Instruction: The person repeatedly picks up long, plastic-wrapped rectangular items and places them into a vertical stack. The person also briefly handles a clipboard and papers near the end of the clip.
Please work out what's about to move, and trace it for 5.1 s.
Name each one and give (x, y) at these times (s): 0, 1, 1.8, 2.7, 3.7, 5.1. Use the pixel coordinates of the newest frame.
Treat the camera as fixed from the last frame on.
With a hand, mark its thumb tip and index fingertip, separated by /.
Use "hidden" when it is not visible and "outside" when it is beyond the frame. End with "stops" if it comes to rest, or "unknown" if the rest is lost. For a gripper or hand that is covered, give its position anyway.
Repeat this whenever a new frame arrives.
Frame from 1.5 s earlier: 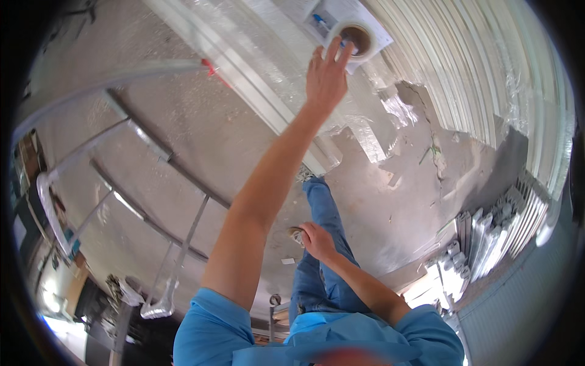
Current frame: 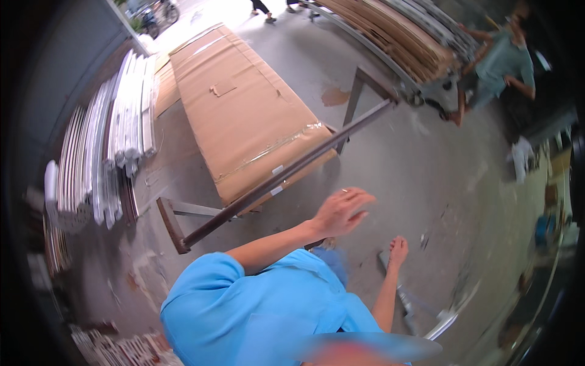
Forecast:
metal cart loaded with flat cardboard boxes: (249, 119) (352, 117) (349, 169) (421, 189) (441, 237) (427, 226)
metal trestle stand with wrapped top bar: (439, 322) (439, 322) (439, 322) (423, 351) (406, 353) outside
left hand: (364, 213)/(371, 198) (291, 183)/(279, 183) (415, 267)/(408, 278) (412, 331)/(409, 345) (394, 324)/(386, 334) (389, 364)/outside
right hand: (398, 236)/(396, 236) (373, 120)/(377, 107) (421, 126)/(414, 113) (479, 153)/(477, 143) (497, 201)/(497, 200) (497, 194)/(498, 192)

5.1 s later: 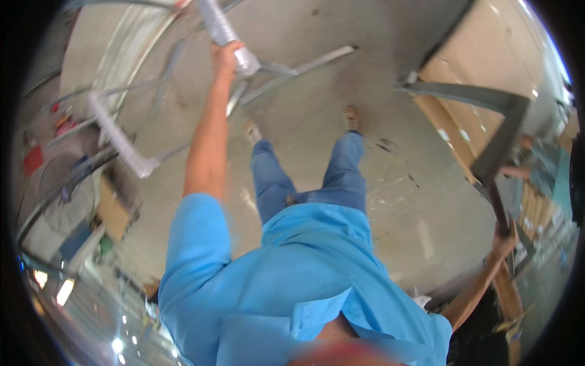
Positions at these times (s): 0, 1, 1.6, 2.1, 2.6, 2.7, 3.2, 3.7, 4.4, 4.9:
metal cart loaded with flat cardboard boxes: (480, 91) (420, 181) (345, 233) (293, 310) (239, 335) (233, 334) (193, 325) (232, 274) (261, 232) (260, 233)
metal trestle stand with wrapped top bar: (219, 27) outside stops
left hand: (239, 45)/(231, 39) (238, 131)/(237, 128) (214, 244)/(217, 246) (188, 260)/(185, 251) (201, 304)/(206, 312) (200, 305)/(204, 313) (172, 306)/(180, 313) (159, 217)/(162, 210) (173, 222)/(174, 217) (180, 235)/(182, 232)
right hand: (502, 220)/(507, 220) (404, 270)/(409, 272) (366, 289)/(381, 290) (293, 317)/(299, 318) (256, 323)/(256, 325) (256, 325)/(254, 326) (192, 316)/(200, 312) (178, 302)/(174, 298) (162, 289)/(159, 286) (175, 289)/(176, 291)

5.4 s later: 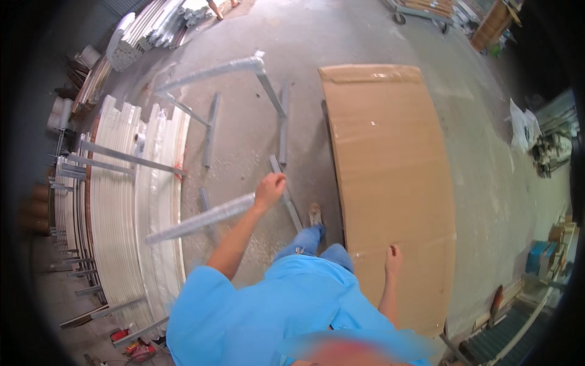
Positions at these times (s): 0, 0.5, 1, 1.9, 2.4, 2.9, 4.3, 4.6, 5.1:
left hand: (284, 180)/(283, 176) (299, 95)/(299, 95) (278, 53)/(276, 57) outside outside outside outside stops
right hand: (389, 249)/(391, 246) (373, 154)/(373, 156) (368, 43)/(368, 45) (419, 4)/(418, 7) outside (452, 7)/(448, 9) (462, 3)/(461, 4) outside outside

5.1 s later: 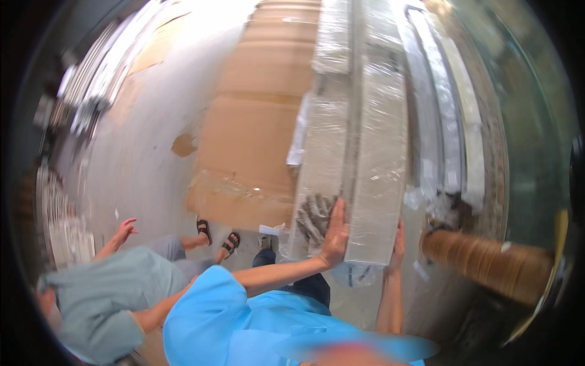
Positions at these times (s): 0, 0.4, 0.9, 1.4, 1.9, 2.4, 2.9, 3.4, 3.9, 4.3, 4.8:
long plastic-wrapped beige bundle: (381, 119) (381, 151) (418, 148) (324, 66) (208, 50) (162, 58) (138, 65) (119, 70) (112, 71) (106, 74) (109, 69)
left hand: (348, 227)/(342, 201) (348, 239)/(345, 207) (362, 242)/(350, 199) (206, 148)/(243, 155) (113, 130)/(134, 139) (103, 121)/(113, 127) (92, 111)/(99, 116) (81, 108)/(87, 111) (81, 105)/(85, 106) (78, 99)/(82, 100) (85, 94)/(87, 94)
right hand: (402, 231)/(398, 215) (404, 231)/(399, 216) (434, 233)/(425, 221) (300, 157)/(291, 143) (122, 132)/(129, 125) (100, 116)/(107, 116) (91, 109)/(95, 109) (80, 104)/(84, 106) (78, 100)/(83, 102) (77, 96)/(82, 97) (81, 87)/(83, 89)

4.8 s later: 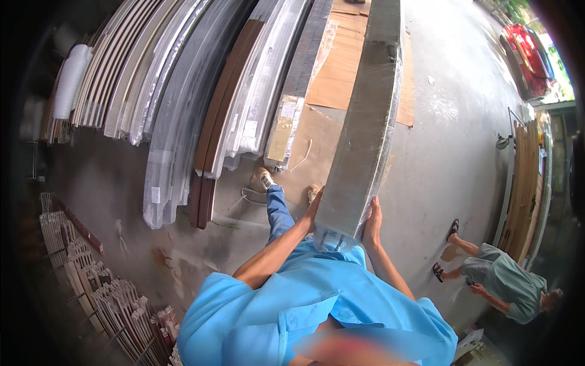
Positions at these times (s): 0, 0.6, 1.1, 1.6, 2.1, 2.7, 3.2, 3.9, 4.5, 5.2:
long plastic-wrapped beige bundle: (368, 114) (315, 74) (311, 68) (332, 73) (343, 88) (351, 106) (342, 97) (340, 141) (328, 158) (314, 158)
left hand: (323, 190)/(336, 192) (270, 161)/(287, 166) (270, 139)/(289, 141) (293, 146)/(305, 148) (304, 160)/(307, 164) (312, 170)/(318, 176) (301, 167)/(304, 177) (312, 169)/(314, 174) (303, 176)/(306, 180) (299, 181)/(304, 180)
right hand: (378, 199)/(365, 199) (311, 165)/(310, 177) (286, 138)/(309, 138) (331, 151)/(331, 151) (343, 166)/(329, 168) (352, 176)/(340, 176) (338, 170)/(325, 171) (343, 172)/(335, 173) (336, 166)/(328, 170) (323, 166)/(320, 173)

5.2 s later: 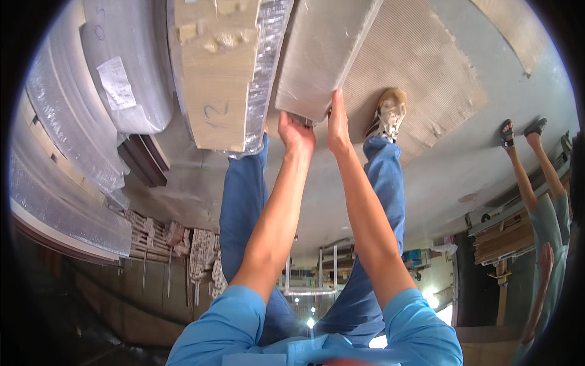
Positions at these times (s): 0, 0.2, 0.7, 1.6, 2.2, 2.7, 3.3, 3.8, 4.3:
long plastic-wrapped beige bundle: (322, 50) (340, 38) (343, 42) hidden hidden hidden hidden hidden hidden
left hand: (282, 107)/(294, 99) (277, 108)/(298, 101) (281, 102)/(298, 95) (283, 219)/(281, 206) (408, 251)/(401, 241) (442, 247)/(435, 243) (466, 254)/(464, 252) (480, 270)/(482, 266) (491, 244)/(490, 243)
right hand: (344, 89)/(333, 87) (350, 87)/(338, 86) (337, 79)/(341, 79) (432, 182)/(427, 165) (377, 247)/(372, 244) (403, 261)/(401, 255) (407, 260)/(407, 257) (422, 264)/(422, 261) (477, 264)/(479, 264)

